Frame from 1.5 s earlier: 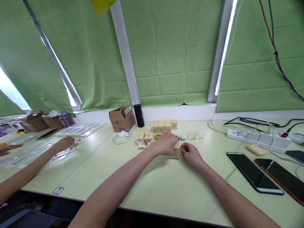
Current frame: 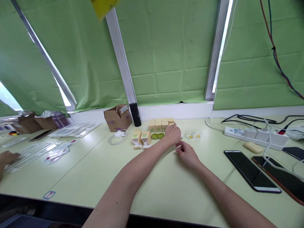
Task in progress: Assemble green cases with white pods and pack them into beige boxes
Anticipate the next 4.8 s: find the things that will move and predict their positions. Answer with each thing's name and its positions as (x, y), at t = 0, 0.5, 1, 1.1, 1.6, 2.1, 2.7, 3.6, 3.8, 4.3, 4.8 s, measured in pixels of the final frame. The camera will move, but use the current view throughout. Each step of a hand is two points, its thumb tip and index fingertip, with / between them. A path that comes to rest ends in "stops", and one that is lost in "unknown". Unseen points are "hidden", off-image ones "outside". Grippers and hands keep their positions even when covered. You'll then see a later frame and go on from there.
green case: (161, 135) (161, 135) (161, 135) (161, 135) (161, 135) (161, 135) (160, 137) (162, 143) (161, 142) (164, 142) (168, 147)
left hand: (177, 138)/(177, 132) (179, 138)/(177, 131) (179, 134)/(177, 127) (180, 134)/(177, 127) (172, 135)/(173, 132) (157, 144)/(158, 140) (160, 145)/(159, 137) (160, 147)/(159, 144) (161, 144)/(158, 139) (163, 147)/(165, 140) (166, 153)/(168, 142)

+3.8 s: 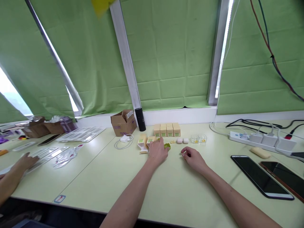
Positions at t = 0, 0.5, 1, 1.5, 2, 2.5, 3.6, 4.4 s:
green case: (167, 146) (171, 146) (175, 151) (175, 150) (174, 148) (174, 150) (177, 149) (173, 148)
left hand: (168, 148)/(163, 143) (170, 151)/(171, 144) (173, 157)/(175, 145) (177, 157)/(173, 145) (173, 148)/(170, 148) (171, 144)/(172, 156) (175, 154)/(173, 144) (175, 154)/(172, 143)
right hand: (184, 155)/(182, 154) (184, 154)/(182, 152) (182, 155)/(180, 151) (180, 155)/(180, 147) (178, 157)/(175, 145) (176, 156)/(174, 144) (180, 150)/(177, 146) (180, 147)/(176, 150)

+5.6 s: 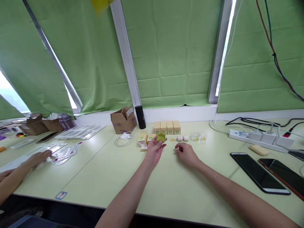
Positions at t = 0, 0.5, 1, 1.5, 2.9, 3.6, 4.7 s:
green case: (161, 137) (162, 139) (163, 140) (165, 140) (172, 146) (176, 148) (176, 150)
small yellow insert: (174, 139) (173, 139) (174, 147) (175, 157) (183, 144) (180, 146) (179, 150)
left hand: (163, 141)/(160, 136) (165, 144)/(160, 136) (166, 146)/(161, 137) (168, 146)/(162, 136) (176, 152)/(171, 141) (179, 156)/(176, 144) (182, 158)/(179, 146)
right hand: (178, 150)/(176, 150) (178, 141)/(176, 142) (177, 140)/(174, 142) (179, 156)/(177, 158) (185, 142)/(184, 145) (182, 148)/(181, 145) (183, 150)/(179, 149)

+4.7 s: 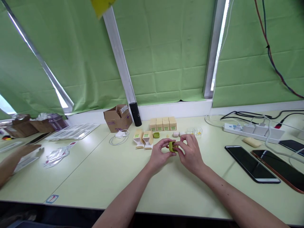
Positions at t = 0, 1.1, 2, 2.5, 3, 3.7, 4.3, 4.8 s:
left hand: (177, 154)/(174, 142) (173, 151)/(169, 139) (174, 152)/(170, 139) (175, 154)/(172, 142) (176, 155)/(172, 142) (174, 153)/(172, 141) (175, 152)/(171, 140) (168, 145)/(169, 144)
right hand: (178, 146)/(175, 146) (178, 148)/(174, 138) (178, 146)/(175, 141) (178, 146)/(173, 144) (178, 146)/(174, 147) (178, 147)/(172, 143) (176, 150)/(171, 139) (177, 148)/(173, 140)

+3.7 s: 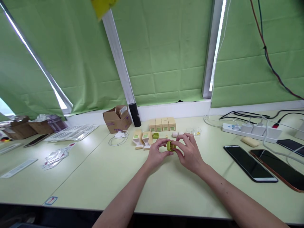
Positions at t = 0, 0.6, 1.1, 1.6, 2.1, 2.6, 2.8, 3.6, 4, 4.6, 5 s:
left hand: (173, 153)/(171, 141) (174, 153)/(170, 140) (167, 145)/(168, 145) (170, 146)/(169, 148) (170, 145)/(168, 148) stops

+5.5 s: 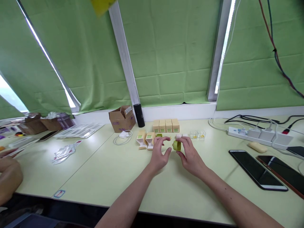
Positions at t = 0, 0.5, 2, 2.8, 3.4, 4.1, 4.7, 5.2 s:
left hand: (171, 148)/(170, 140) (174, 151)/(175, 143) (172, 149)/(173, 141) (172, 149)/(174, 140) (171, 145)/(170, 140) (169, 142)/(169, 149) (172, 148)/(171, 146) (176, 152)/(175, 142)
right hand: (180, 151)/(176, 141) (179, 151)/(176, 142) (180, 149)/(173, 146) (180, 149)/(172, 143) (179, 150)/(177, 138) (177, 151)/(173, 141) (179, 147)/(175, 139) (180, 143)/(178, 140)

